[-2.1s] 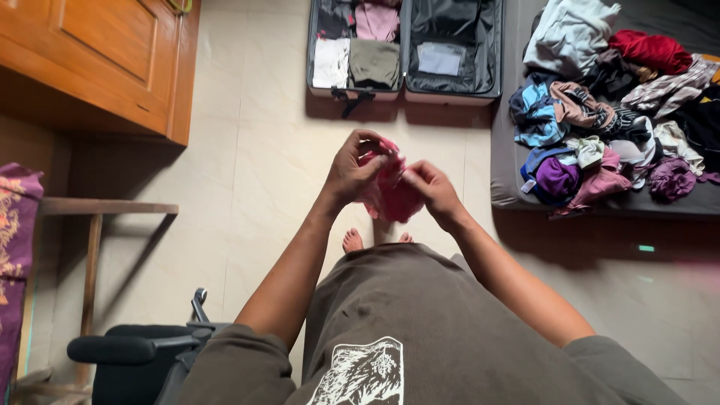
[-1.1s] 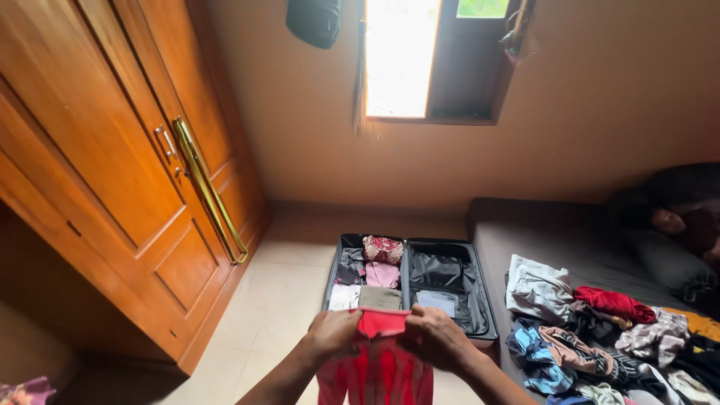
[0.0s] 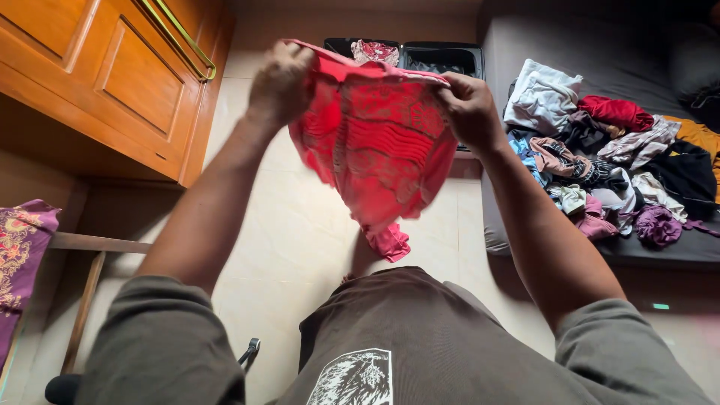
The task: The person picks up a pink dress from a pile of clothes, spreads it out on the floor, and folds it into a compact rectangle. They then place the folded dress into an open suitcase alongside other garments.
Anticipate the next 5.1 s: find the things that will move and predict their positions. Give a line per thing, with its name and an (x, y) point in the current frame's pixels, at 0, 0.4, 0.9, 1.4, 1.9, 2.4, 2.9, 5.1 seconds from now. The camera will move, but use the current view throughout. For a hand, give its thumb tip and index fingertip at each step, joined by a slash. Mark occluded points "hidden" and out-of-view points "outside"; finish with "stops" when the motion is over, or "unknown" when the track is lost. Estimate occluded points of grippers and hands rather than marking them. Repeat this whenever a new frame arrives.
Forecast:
pink long-sleeved dress: (377, 146) (384, 213) (326, 181) (305, 156) (318, 154) (339, 145) (353, 6) (401, 174)
left hand: (311, 74)/(314, 64) (384, 125)/(392, 142) (309, 145)/(323, 139) (252, 95)/(268, 85) (214, 46)/(222, 49) outside outside (350, 197)/(346, 206)
right hand: (434, 86)/(424, 93) (379, 154)/(379, 149) (382, 161)/(386, 136) (366, 137)/(354, 127) (402, 72)/(411, 57) outside outside (410, 71)/(407, 64)

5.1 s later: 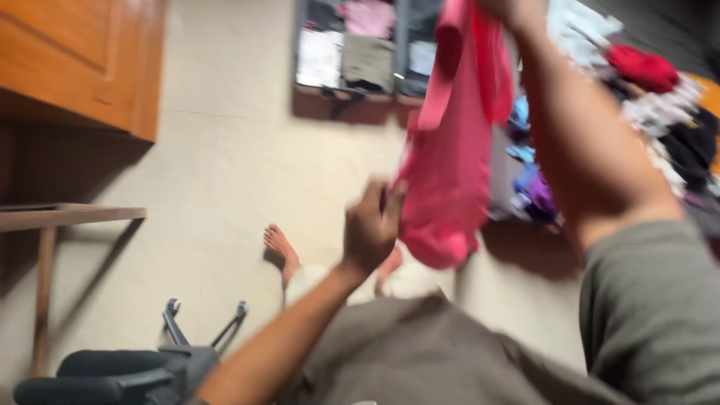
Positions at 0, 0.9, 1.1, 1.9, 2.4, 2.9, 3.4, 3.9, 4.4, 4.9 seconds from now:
pink long-sleeved dress: (450, 158) (286, 165) (285, 145) (341, 175) (333, 187) (337, 185) (333, 179) (335, 169) (326, 170) (324, 168)
left hand: (405, 192)/(396, 200) (203, 199)/(203, 199) (176, 203)/(167, 200) (232, 174)/(225, 155) (205, 206)/(213, 191) (202, 202)/(208, 191) (199, 194)/(205, 185) (204, 166)/(203, 169) (210, 169)/(203, 171) (214, 172)/(207, 172)
right hand: (460, 26)/(457, 17) (217, 104)/(213, 96) (197, 134)/(185, 109) (341, 216)/(347, 197) (319, 260)/(318, 244) (320, 246)/(315, 241) (345, 216)/(345, 210) (344, 189)/(348, 192) (332, 195)/(342, 193) (281, 274)/(281, 270)

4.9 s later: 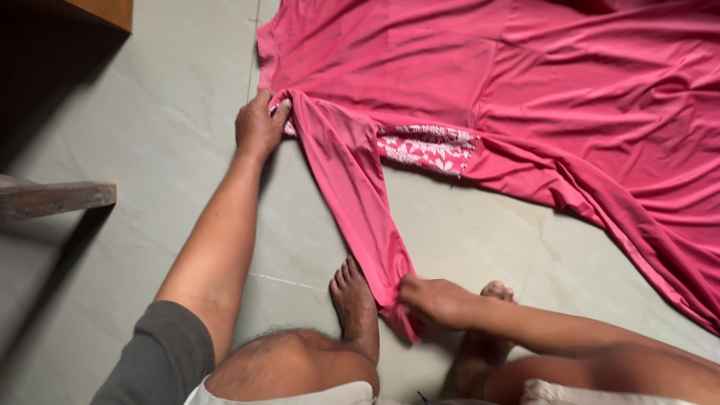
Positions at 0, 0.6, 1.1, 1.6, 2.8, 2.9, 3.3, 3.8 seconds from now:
pink long-sleeved dress: (523, 107) (540, 29) (539, 58) (550, 68) (544, 54) (552, 56) (557, 53) (523, 47)
left hand: (289, 103)/(277, 102) (285, 72)/(269, 66) (276, 98)/(261, 88) (281, 92)/(271, 94) (262, 79)/(267, 98) (267, 85)/(267, 103) (281, 97)/(264, 103) (295, 106)/(275, 82)

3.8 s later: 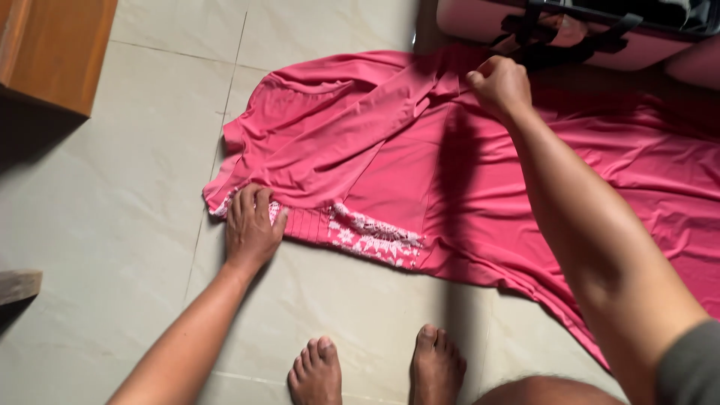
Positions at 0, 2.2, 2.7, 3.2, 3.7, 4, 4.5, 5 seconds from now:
pink long-sleeved dress: (484, 186) (467, 188) (519, 191) (478, 189) (520, 201) (516, 202) (510, 208) (507, 212)
left hand: (283, 212)/(267, 190) (295, 213)/(275, 170) (309, 205)/(291, 173) (285, 207)/(277, 184) (293, 198)/(286, 176) stops
right hand: (470, 76)/(481, 77) (559, 123)/(554, 124) (490, 243)/(499, 225) (505, 229)/(506, 223) (505, 243)/(509, 229) (494, 237)/(493, 230) (560, 169)/(562, 172) (535, 248)/(536, 245)

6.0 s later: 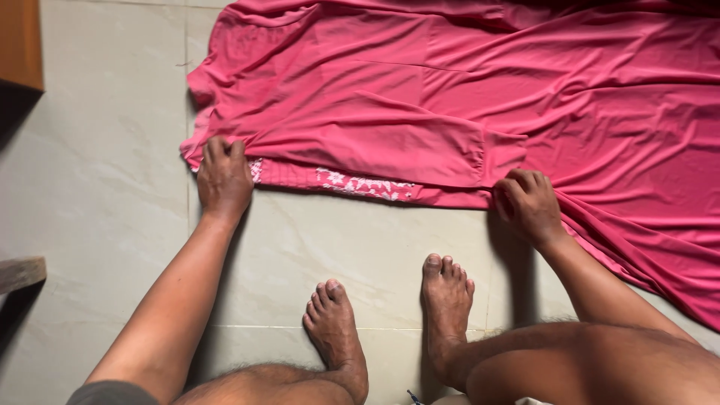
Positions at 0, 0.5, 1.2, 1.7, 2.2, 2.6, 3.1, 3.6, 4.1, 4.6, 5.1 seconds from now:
pink long-sleeved dress: (484, 113) (500, 79) (481, 84) (480, 105) (466, 98) (469, 93) (465, 116) (460, 117) (444, 126) (451, 125) (458, 112)
left hand: (242, 157)/(238, 150) (285, 154)/(263, 113) (253, 3)/outside outside outside outside (226, 66)/(216, 53) (224, 60)/(213, 48) (202, 71)/(205, 59) (221, 40)/(196, 54) (197, 32)/(192, 41)
right hand: (498, 193)/(501, 185) (450, 164)/(457, 124) (485, 1)/outside unknown

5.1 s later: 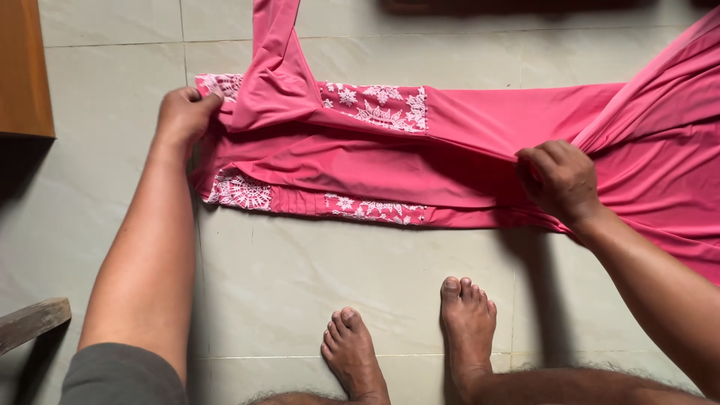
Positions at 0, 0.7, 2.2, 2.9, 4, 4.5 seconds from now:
pink long-sleeved dress: (489, 158) (453, 160) (444, 138) (438, 144) (406, 150) (385, 154)
left hand: (222, 96)/(218, 104) (239, 105)/(238, 102) (275, 126)/(254, 100) (281, 173)/(278, 167) (328, 331)/(325, 317) (311, 364)/(302, 362)
right hand: (516, 162)/(519, 156) (338, 40)/(327, 16) (304, 322)/(268, 288) (367, 258)/(362, 254) (350, 318)/(362, 305) (334, 301)/(357, 300)

